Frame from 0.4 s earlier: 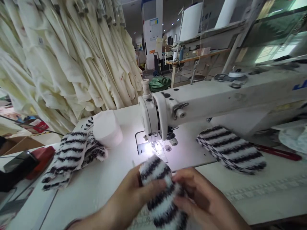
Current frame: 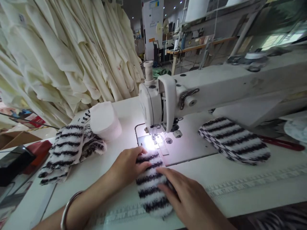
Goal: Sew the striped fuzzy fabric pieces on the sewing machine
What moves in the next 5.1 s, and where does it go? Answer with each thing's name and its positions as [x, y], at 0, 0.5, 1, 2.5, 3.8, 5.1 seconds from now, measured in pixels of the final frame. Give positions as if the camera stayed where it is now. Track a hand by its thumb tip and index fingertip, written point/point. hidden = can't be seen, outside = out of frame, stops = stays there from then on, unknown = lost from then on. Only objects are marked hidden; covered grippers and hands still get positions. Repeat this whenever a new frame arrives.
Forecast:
striped fuzzy fabric piece: [153, 182] [151, 175] [157, 173] [150, 158] [146, 143] [155, 149]
left hand: [150, 160]/[146, 158] [148, 151]/[144, 155] [148, 161]/[154, 150] [149, 169]/[158, 171] [145, 146]/[152, 146] [152, 155]/[157, 151]
right hand: [165, 176]/[156, 169] [168, 176]/[155, 159] [171, 173]/[157, 159] [178, 192]/[157, 173] [171, 151]/[157, 147] [172, 150]/[157, 150]

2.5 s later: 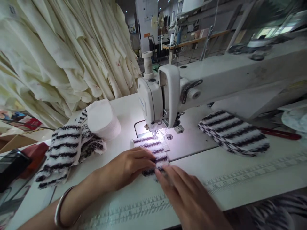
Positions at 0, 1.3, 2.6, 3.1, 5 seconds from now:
striped fuzzy fabric piece: [151, 155] [147, 142] [155, 147] [150, 144] [128, 184]
left hand: [151, 167]/[160, 169] [146, 144]/[152, 143] [154, 153]/[158, 148] [158, 159]/[164, 154] [117, 194]/[104, 172]
right hand: [181, 188]/[159, 170] [173, 147]/[157, 144] [174, 147]/[158, 147] [207, 175]/[175, 157] unknown

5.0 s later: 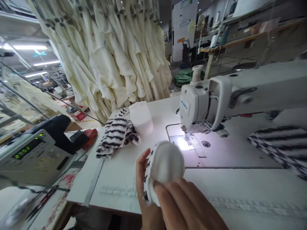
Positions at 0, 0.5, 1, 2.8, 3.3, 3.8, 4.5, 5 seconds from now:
striped fuzzy fabric piece: [163, 171] [186, 199] [185, 201] [116, 127] stops
striped fuzzy fabric piece: [283, 147] [283, 147] [283, 147] [283, 147] outside [212, 181] [189, 169] [185, 169]
white lining piece: [139, 113] [139, 113] [139, 113] [140, 112] [191, 158] hidden hidden hidden
left hand: [159, 172]/[146, 154] [189, 188]/[180, 186] unknown

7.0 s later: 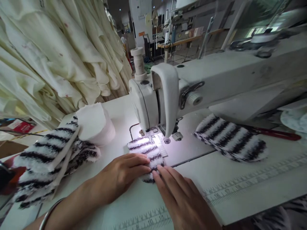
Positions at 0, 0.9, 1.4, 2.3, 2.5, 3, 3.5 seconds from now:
striped fuzzy fabric piece: [146, 157] [143, 146] [147, 148] [150, 153] [152, 152] [149, 150] [146, 145]
left hand: [142, 171]/[154, 172] [143, 153]/[150, 149] [140, 153]/[149, 153] [147, 164]/[156, 159] [150, 161]/[156, 154] [156, 165]/[160, 164] [155, 166]/[161, 159]
right hand: [171, 190]/[154, 174] [171, 154]/[159, 154] [166, 169]/[150, 153] [166, 154]/[154, 155] [179, 156]/[157, 150] [211, 178]/[183, 162] [180, 172]/[160, 158]

